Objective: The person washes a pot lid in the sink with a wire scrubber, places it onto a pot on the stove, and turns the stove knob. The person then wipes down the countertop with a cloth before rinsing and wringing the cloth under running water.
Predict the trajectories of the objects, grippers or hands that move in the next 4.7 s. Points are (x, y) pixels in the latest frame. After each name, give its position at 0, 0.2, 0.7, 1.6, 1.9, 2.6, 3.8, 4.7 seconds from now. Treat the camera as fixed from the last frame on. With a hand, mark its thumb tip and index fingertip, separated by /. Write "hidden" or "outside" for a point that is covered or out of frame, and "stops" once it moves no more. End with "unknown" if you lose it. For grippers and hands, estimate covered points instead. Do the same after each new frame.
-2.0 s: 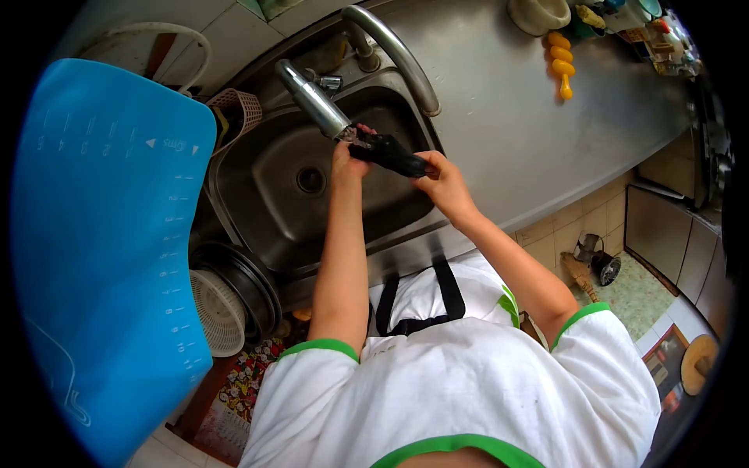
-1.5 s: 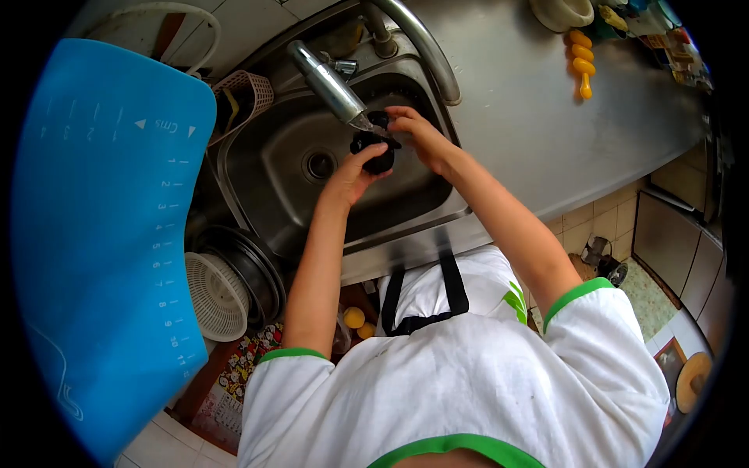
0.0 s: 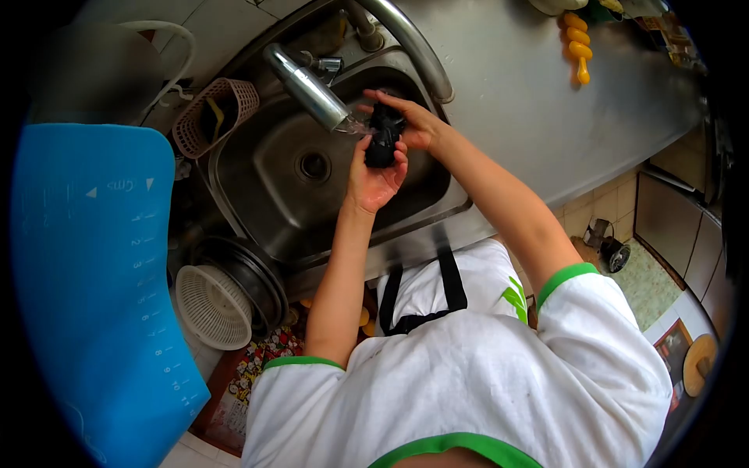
black cloth: (383, 135) (387, 146) (395, 135) (368, 131) (361, 157) (382, 184) (384, 199) (388, 188)
chrome faucet handle: (331, 64) (331, 64) (331, 64) (322, 60) (305, 68) stops
left hand: (374, 137)/(395, 138) (387, 142)/(400, 145) (412, 146)/(400, 148) (360, 123)/(374, 116) (354, 160)/(379, 149) (406, 192)/(398, 195) (409, 197)/(406, 202) (392, 191)/(386, 192)
right hand: (380, 94)/(369, 101) (371, 113)/(358, 114) (377, 105)/(374, 109) (338, 84)/(316, 81) (368, 102)/(351, 111) (339, 150)/(356, 172) (313, 185)/(346, 196) (354, 140)/(364, 164)

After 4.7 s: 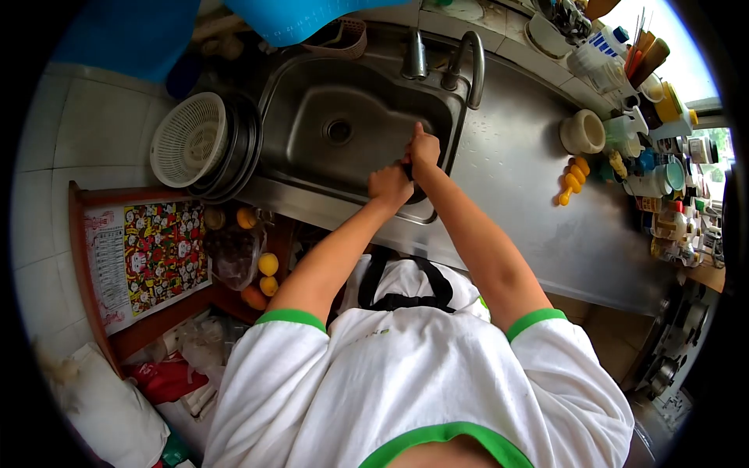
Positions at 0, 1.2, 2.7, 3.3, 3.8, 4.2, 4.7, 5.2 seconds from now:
black cloth: (408, 172) hidden (391, 150) (362, 159) (370, 183) (365, 162) (493, 197) (488, 243)
left hand: (410, 176)/(403, 176) (357, 147)/(372, 157) (367, 148)/(363, 142) (286, 103)/(283, 105) (316, 114)/(330, 111) (269, 83)/(274, 66) (375, 72)/(376, 61) (372, 208)/(374, 202)
right hand: (419, 123)/(409, 143) (346, 139)/(357, 159) (398, 145)/(394, 146) (468, 197)/(463, 191) (409, 200)/(412, 185) (440, 217)/(446, 220) (562, 265)/(567, 259) (522, 297)/(523, 296)

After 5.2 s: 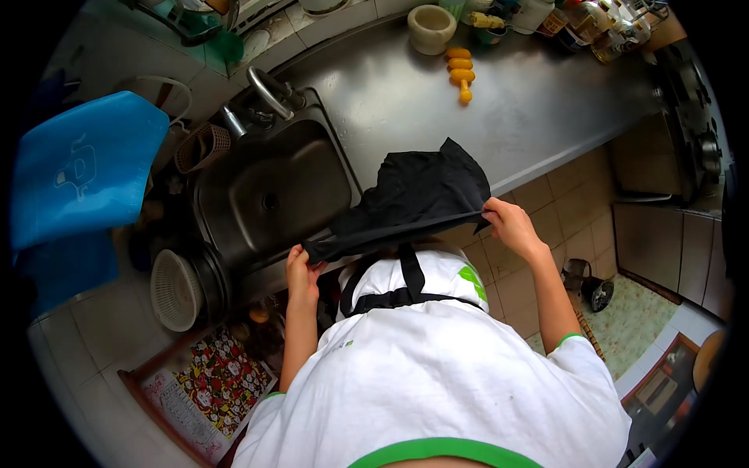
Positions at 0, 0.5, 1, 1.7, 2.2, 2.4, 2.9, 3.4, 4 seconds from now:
black cloth: (412, 199) (403, 180) (395, 171) (542, 100) (510, 71) (504, 98) (345, 92) (339, 139) (252, 270)
left hand: (306, 246)/(306, 241) (350, 223)/(337, 206) (362, 215)/(357, 208) (389, 210)/(386, 194) (347, 251)/(341, 236) (328, 258)/(320, 246) (315, 249)/(302, 236) (298, 258)/(284, 248) (262, 322)/(251, 314)
right hand: (486, 217)/(488, 215) (447, 195)/(438, 174) (430, 168)/(429, 168) (528, 118)/(533, 96) (482, 76)/(485, 57) (483, 115)/(484, 94) (329, 120)/(314, 104) (346, 182)/(332, 173) (265, 304)/(253, 302)

